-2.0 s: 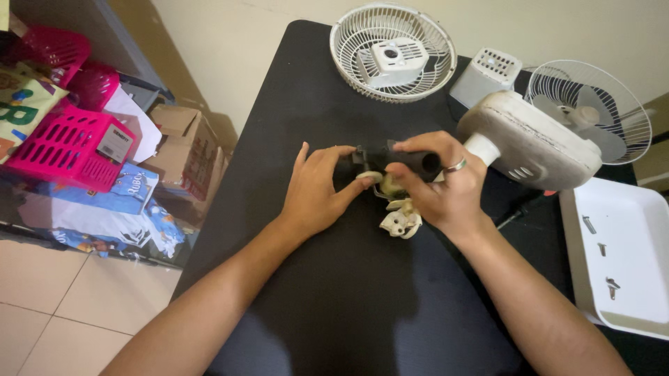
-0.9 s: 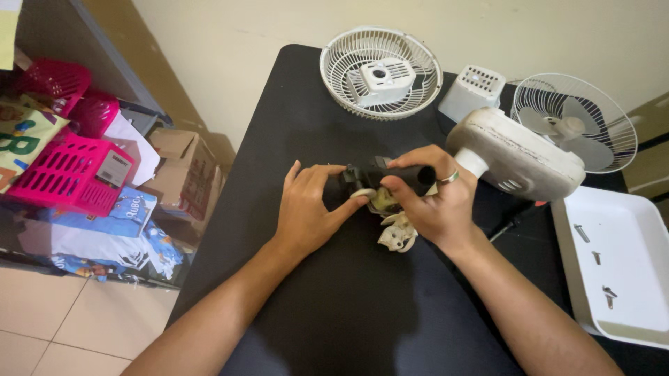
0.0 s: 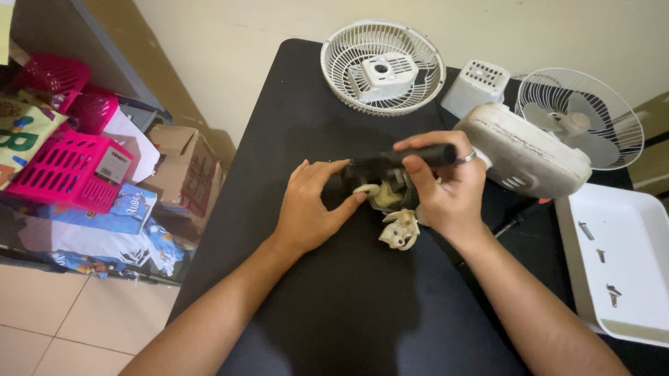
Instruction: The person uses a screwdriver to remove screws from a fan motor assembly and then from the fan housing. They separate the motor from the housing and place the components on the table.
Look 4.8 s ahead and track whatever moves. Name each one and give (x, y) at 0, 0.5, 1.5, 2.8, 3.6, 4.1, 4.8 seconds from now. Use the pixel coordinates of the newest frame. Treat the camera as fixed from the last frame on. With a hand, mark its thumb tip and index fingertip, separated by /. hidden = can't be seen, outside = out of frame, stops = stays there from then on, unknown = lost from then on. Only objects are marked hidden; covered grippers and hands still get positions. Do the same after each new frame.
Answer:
black cleaning brush: (405, 160) (405, 159) (400, 164) (422, 169) (401, 156) (397, 157) (400, 161)
right hand: (407, 158)/(416, 145) (412, 159)/(420, 143) (404, 162)/(410, 148) (416, 154)/(424, 150) (419, 145)/(420, 125) (409, 152)/(417, 107) (411, 161)/(420, 114)

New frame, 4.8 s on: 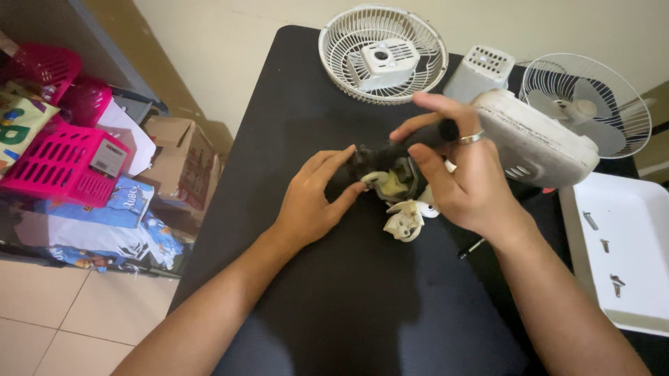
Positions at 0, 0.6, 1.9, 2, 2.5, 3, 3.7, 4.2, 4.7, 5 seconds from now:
black cleaning brush: (402, 148) (401, 145) (427, 141) (429, 141) (430, 158) (423, 162) (426, 160) (435, 145) stops
right hand: (413, 147)/(423, 98) (414, 140)/(414, 106) (420, 131)/(436, 119) (419, 133)/(442, 122) (414, 140)/(440, 132) (410, 147)/(430, 138) (415, 144)/(431, 131) (432, 131)/(451, 122) stops

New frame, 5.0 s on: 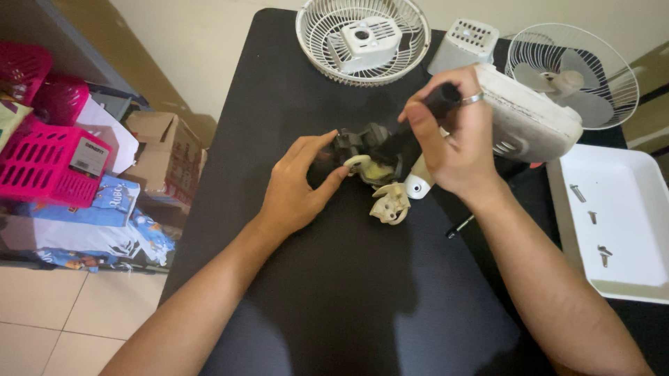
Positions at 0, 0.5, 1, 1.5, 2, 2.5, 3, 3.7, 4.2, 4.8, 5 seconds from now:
black cleaning brush: (414, 124) (421, 129) (415, 138) (408, 142) (420, 129) (394, 125) (406, 115) (405, 113) (402, 122) (410, 120) (410, 122)
right hand: (412, 107)/(429, 98) (414, 105)/(431, 103) (405, 126)/(420, 118) (401, 127)/(416, 113) (425, 111)/(442, 102) (408, 110)/(422, 101) (423, 93)/(443, 78) (423, 95)/(447, 83) (417, 104)/(435, 92) (424, 99)/(446, 85) (425, 104)/(446, 93)

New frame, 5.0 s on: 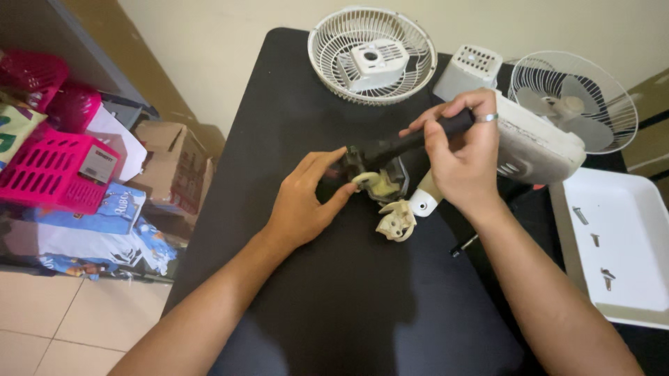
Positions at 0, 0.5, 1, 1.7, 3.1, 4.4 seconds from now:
right hand: (430, 123)/(451, 114) (429, 120)/(451, 114) (426, 121)/(448, 117) (410, 131)/(444, 127) (420, 128)/(448, 117) (406, 131)/(434, 131)

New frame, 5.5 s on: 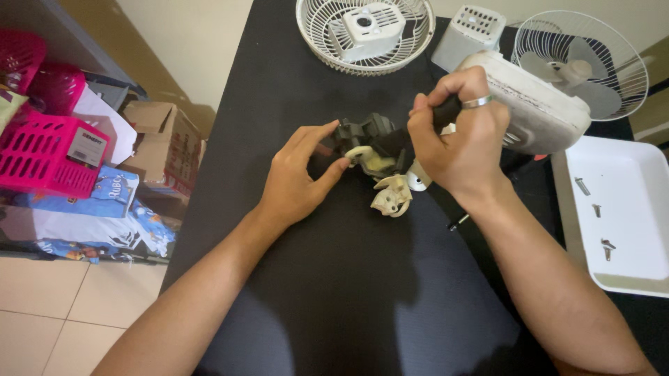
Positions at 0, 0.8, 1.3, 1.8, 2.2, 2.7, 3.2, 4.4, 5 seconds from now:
black cleaning brush: (420, 126) (406, 119) (404, 118) (406, 116) (422, 120) (410, 130) (390, 114) (395, 116) (421, 93)
right hand: (420, 94)/(442, 96) (408, 98)/(439, 102) (407, 99)/(439, 98) (411, 97)/(440, 97) (417, 92)/(445, 95) (409, 110)/(437, 105) (399, 114)/(422, 84) (402, 105)/(434, 78) (425, 84)/(460, 63)

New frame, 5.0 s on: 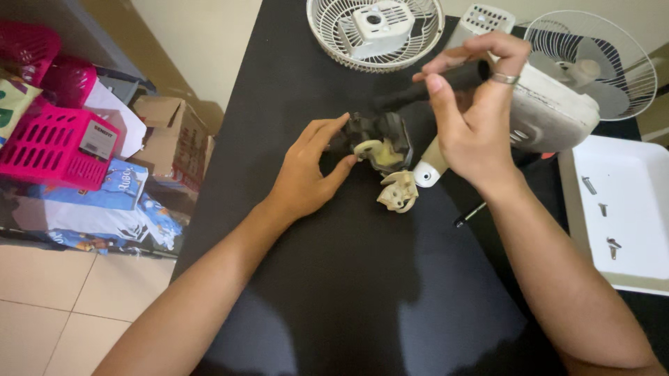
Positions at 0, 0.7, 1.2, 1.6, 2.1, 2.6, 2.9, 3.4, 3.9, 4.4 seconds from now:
black cleaning brush: (431, 88) (442, 100) (453, 124) (468, 164) (474, 163) (472, 163) (468, 162) (516, 147) (609, 122) (599, 188)
fan motor assembly with plastic bracket: (375, 143) (366, 143) (370, 147) (377, 151) (380, 150) (381, 149) stops
left hand: (353, 161)/(346, 114) (358, 160)/(343, 123) (369, 170)/(353, 120) (378, 181)/(360, 114) (376, 183)/(358, 115) (375, 185)/(358, 115) (375, 184)/(358, 115) (375, 180)/(362, 116) (439, 206)/(450, 153) (414, 168)/(442, 133)
right hand: (435, 79)/(471, 58) (429, 85)/(456, 65) (441, 113)/(462, 97) (476, 151)/(499, 143) (477, 149)/(500, 141) (476, 145)/(499, 138) (477, 144)/(502, 137) (519, 126)/(544, 113) (592, 103)/(603, 85) (576, 109)/(584, 109)

